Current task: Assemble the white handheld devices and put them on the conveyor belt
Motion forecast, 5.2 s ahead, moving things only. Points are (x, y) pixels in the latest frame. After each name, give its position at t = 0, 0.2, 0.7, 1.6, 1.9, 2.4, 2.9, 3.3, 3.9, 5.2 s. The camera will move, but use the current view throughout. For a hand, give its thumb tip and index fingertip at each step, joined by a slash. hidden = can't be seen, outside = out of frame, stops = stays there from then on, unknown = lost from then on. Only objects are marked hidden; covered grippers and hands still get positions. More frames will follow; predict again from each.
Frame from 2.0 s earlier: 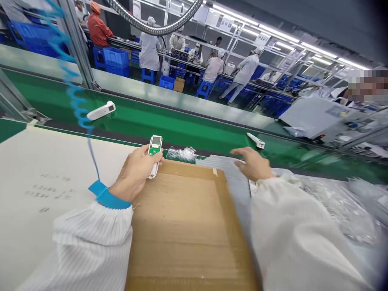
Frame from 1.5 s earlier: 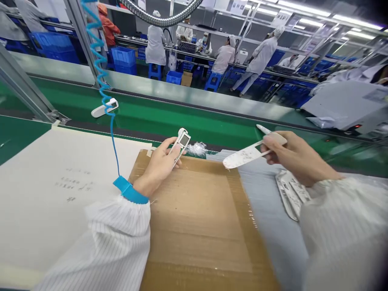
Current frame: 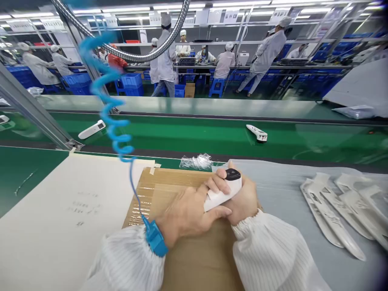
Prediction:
white handheld device body: (222, 190) (200, 172) (186, 177) (145, 133) stops
white handheld device body: (258, 133) (258, 133) (258, 133) (258, 133) (229, 132) (203, 136) (192, 170) (171, 160) (172, 161) (196, 168)
white plastic front cover: (319, 215) (319, 215) (319, 215) (319, 215) (319, 215) (319, 215) (319, 215) (319, 215) (326, 212) (203, 173)
left hand: (226, 207)/(211, 193) (207, 183)/(197, 172) (208, 179)/(208, 167) (165, 153)/(161, 148) (175, 168)/(173, 162) (177, 164)/(174, 156) (192, 172)/(198, 171) (172, 162)/(175, 163) (180, 159)/(179, 164) (195, 174)/(197, 164)
right hand: (236, 157)/(224, 176) (222, 158)/(207, 164) (207, 166)/(198, 169) (209, 166)/(207, 166) (227, 140)/(230, 137) (218, 128)/(216, 126) (205, 163)/(204, 164) (203, 159)/(201, 162) (318, 188)/(311, 182) (201, 168)/(199, 156)

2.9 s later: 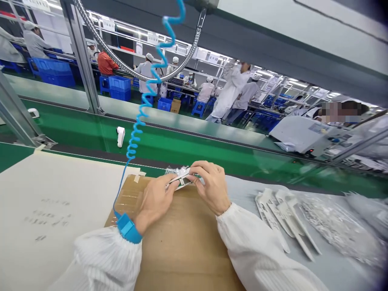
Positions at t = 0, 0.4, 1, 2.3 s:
white handheld device body: (181, 178) (162, 167) (165, 169) (185, 176)
white plastic front cover: (263, 210) (263, 210) (269, 217) (190, 182)
left hand: (178, 181)/(183, 180) (160, 170)/(162, 171) (169, 168)/(166, 173) (181, 183)/(182, 173)
right hand: (190, 173)/(188, 174) (186, 170)/(185, 173) (265, 199)/(261, 194) (187, 178)/(185, 166)

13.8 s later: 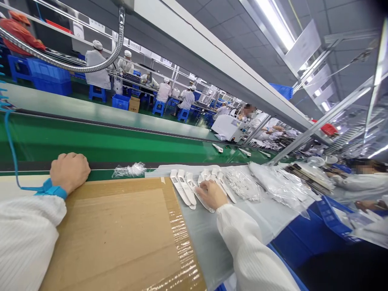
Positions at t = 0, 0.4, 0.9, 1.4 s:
right hand: (198, 188)/(201, 188) (200, 184)/(203, 188) (212, 187)/(213, 192) (226, 183)/(226, 187)

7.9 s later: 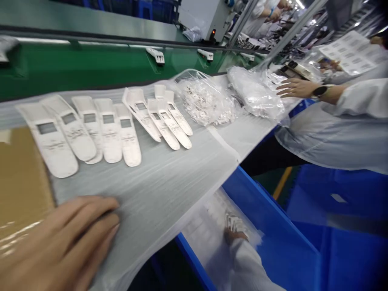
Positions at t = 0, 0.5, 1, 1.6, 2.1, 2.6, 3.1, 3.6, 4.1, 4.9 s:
white handheld device body: (5, 50) (5, 50) (5, 50) (5, 50) outside outside outside outside outside outside

